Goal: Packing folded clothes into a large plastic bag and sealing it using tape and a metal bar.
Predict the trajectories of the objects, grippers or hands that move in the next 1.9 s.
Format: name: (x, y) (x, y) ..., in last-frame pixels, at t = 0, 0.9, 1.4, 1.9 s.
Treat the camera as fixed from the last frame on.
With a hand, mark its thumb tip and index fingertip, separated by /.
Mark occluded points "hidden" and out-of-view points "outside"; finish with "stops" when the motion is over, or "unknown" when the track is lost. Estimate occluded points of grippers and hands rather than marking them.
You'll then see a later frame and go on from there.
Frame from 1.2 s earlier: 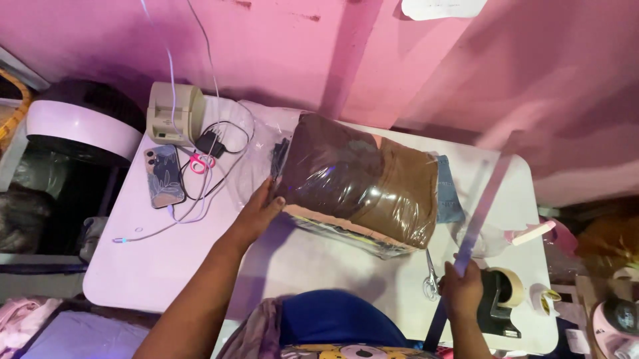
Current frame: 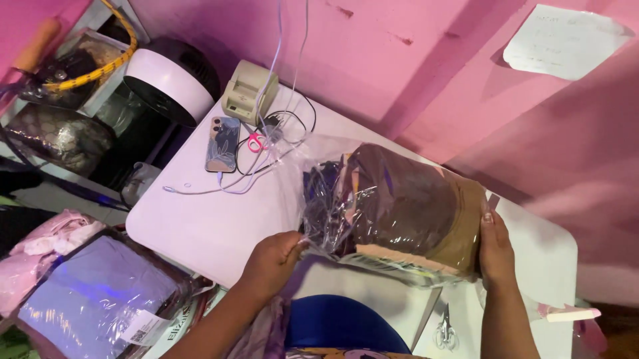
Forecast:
clear plastic bag of folded clothes: (397, 214) (405, 235) (412, 238) (414, 228)
left hand: (304, 244)/(298, 251) outside/(476, 346) (370, 223)/(347, 182) (385, 225)/(350, 177)
right hand: (489, 219)/(484, 212) (448, 280)/(440, 270) (483, 271)/(475, 254) (485, 265)/(469, 244)

